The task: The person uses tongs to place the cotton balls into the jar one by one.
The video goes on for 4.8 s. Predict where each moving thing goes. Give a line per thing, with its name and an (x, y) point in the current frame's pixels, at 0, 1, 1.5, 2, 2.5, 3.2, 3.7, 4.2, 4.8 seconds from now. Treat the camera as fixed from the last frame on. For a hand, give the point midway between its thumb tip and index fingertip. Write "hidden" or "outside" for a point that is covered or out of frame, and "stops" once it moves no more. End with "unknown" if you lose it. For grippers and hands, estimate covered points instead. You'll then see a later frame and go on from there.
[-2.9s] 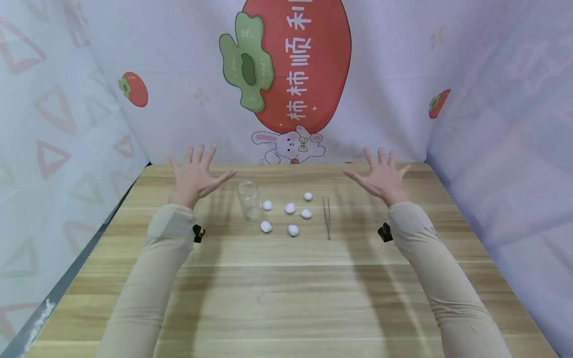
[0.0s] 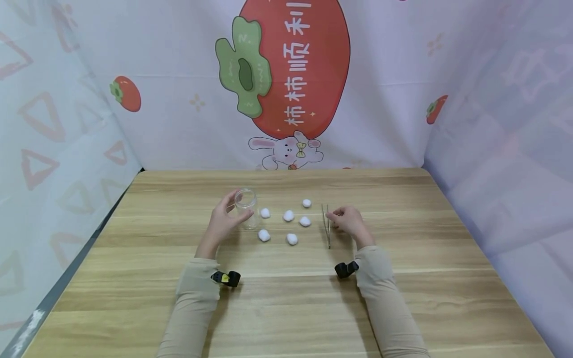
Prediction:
right hand: (330, 216) (325, 227) (325, 228) (325, 228) (329, 225) (327, 223) stops

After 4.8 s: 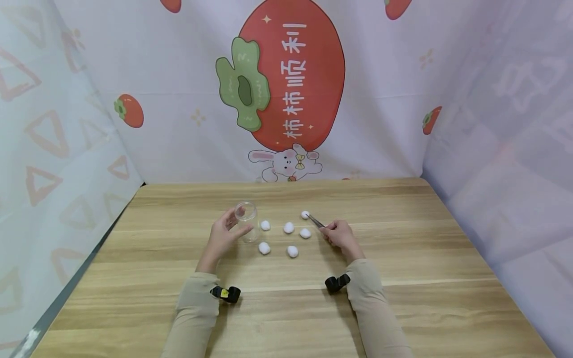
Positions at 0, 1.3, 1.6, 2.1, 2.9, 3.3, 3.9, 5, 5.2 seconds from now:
metal tweezers: (323, 227) (321, 223) (319, 221) (311, 219) (304, 216) (299, 214) (289, 212) (272, 215) (271, 215)
white cotton ball: (305, 215) (302, 207) (299, 205) (290, 204) (282, 200) (278, 198) (267, 199) (249, 204) (247, 205)
right hand: (323, 233) (323, 229) (321, 227) (314, 227) (307, 224) (303, 222) (292, 221) (276, 223) (275, 224)

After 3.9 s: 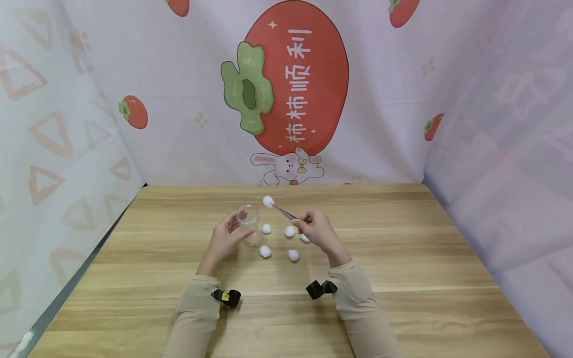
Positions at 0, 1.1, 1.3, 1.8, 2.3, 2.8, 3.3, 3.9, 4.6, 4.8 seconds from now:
metal tweezers: (291, 216) (274, 218) (273, 219) (272, 221) (271, 221) (274, 221) (280, 226) (283, 230) (282, 236) (281, 239)
white cotton ball: (269, 202) (251, 207) (249, 208) (248, 212) (252, 239) stops
right hand: (294, 225) (278, 226) (277, 228) (276, 229) (276, 230) (280, 231) (286, 235) (290, 239) (290, 245) (290, 248)

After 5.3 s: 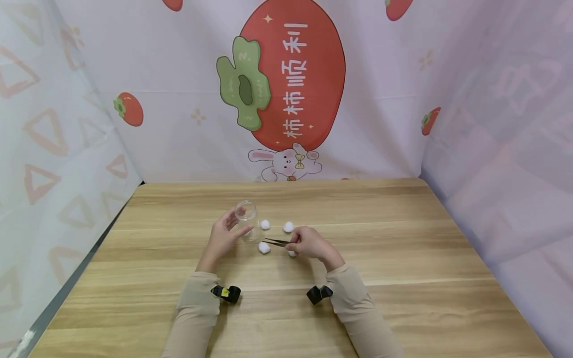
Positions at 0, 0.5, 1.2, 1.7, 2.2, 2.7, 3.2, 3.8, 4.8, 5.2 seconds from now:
metal tweezers: (282, 243) (281, 246) (281, 249) (281, 248) (282, 248) (282, 247) (284, 241) (289, 234) (286, 226) (284, 220)
white cotton ball: (264, 248) (264, 248) (263, 248) (263, 247) (264, 247) (263, 245) (265, 237) (269, 228) (266, 218) (264, 212)
right hand: (289, 250) (289, 252) (287, 256) (288, 257) (287, 257) (287, 255) (290, 248) (295, 242) (292, 235) (290, 229)

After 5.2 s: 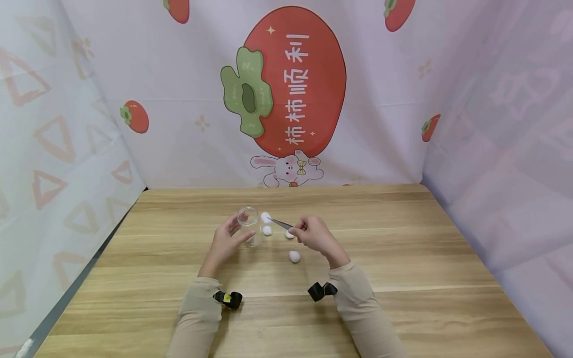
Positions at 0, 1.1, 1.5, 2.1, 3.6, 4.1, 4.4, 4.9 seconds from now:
metal tweezers: (286, 226) (278, 217) (274, 218) (271, 218) (275, 220) (281, 221) (283, 224) (283, 228)
white cotton ball: (266, 218) (256, 209) (252, 210) (248, 210) (258, 235) stops
right hand: (292, 234) (282, 226) (278, 226) (274, 226) (281, 229) (287, 230) (288, 232) (287, 236)

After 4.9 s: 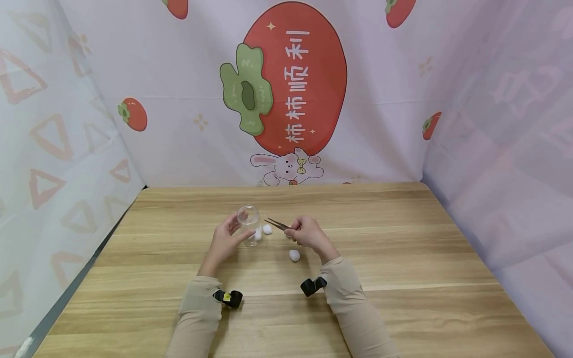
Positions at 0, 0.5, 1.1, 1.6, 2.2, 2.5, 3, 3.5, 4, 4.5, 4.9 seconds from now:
white cotton ball: (267, 229) (267, 229) (267, 229) (267, 229) (267, 229) (266, 229) (266, 230) (267, 228) (267, 225) (271, 217) (272, 214)

